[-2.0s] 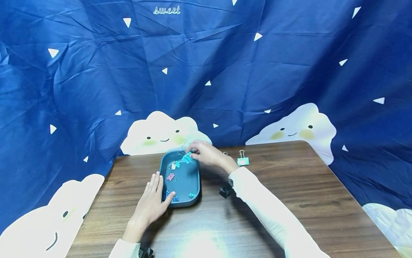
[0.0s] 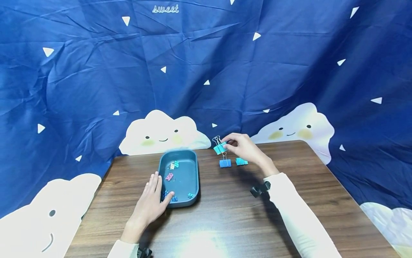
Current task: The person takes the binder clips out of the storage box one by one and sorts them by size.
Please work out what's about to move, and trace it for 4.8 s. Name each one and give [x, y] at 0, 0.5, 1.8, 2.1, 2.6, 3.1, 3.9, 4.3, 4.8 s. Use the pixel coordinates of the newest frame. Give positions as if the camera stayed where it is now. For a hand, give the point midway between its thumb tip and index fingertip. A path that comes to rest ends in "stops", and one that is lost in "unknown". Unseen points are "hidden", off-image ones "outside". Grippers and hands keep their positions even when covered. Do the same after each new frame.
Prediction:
large teal binder clip: [220, 148] [235, 147] [257, 155] [259, 156] stops
right hand: [227, 144] [242, 145] [265, 151] [267, 152] [267, 154] stops

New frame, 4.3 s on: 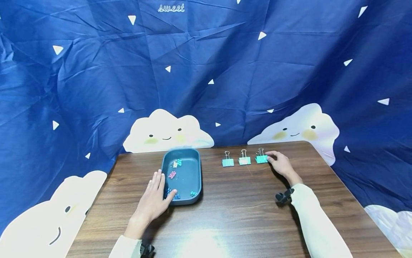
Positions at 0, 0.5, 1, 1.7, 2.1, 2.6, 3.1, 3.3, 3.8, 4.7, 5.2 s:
small teal binder clip: [179, 163] [179, 163] [179, 163] [179, 163] [179, 163] [179, 163] [179, 163] [179, 163] [179, 163] [177, 172] [177, 172]
right hand: [271, 155] [273, 156] [273, 156] [233, 153] [209, 152] [188, 156] [182, 158] [182, 158] [181, 163] [184, 170] [184, 170]

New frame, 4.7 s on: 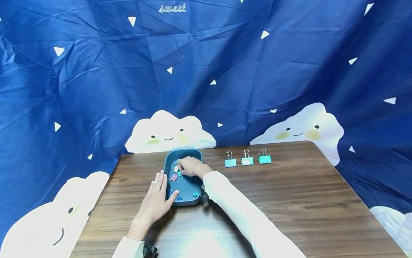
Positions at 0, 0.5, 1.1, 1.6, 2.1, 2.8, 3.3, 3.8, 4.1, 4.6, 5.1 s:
small teal binder clip: [180, 173] [179, 174] [181, 172] [183, 169] [187, 165] [199, 161] [212, 160] [223, 161] [227, 163] [230, 167] [232, 173]
right hand: [186, 171] [186, 171] [186, 169] [189, 165] [192, 163] [205, 158] [217, 157] [228, 159] [232, 161] [237, 165] [238, 172]

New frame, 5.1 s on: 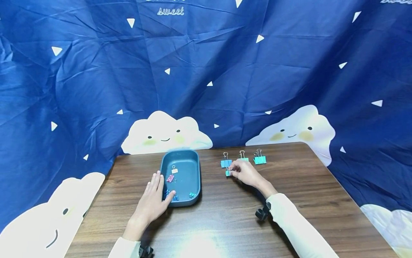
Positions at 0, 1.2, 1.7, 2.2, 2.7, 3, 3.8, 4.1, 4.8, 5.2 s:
right hand: [234, 172] [234, 175] [235, 170] [221, 167] [208, 166] [200, 166] [185, 167] [180, 168] [174, 176] [174, 181]

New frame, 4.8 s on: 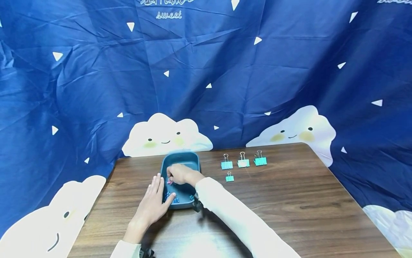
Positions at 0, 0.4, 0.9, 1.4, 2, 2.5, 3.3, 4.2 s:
small pink binder clip: [170, 181] [171, 183] [177, 186] [177, 185] [177, 182] [179, 176] [187, 173] [196, 162]
right hand: [174, 178] [174, 183] [182, 187] [181, 184] [181, 183] [182, 177] [186, 172] [198, 159]

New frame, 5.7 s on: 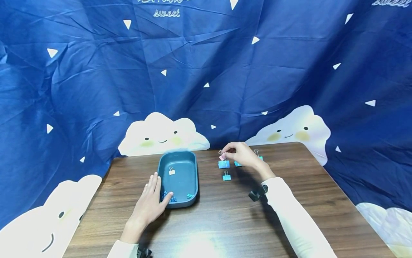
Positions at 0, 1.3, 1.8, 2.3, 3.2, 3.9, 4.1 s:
small pink binder clip: [222, 157] [243, 166] [244, 172] [244, 176] stops
right hand: [227, 154] [249, 164] [250, 169] [249, 174] [249, 174] [250, 170] [242, 169]

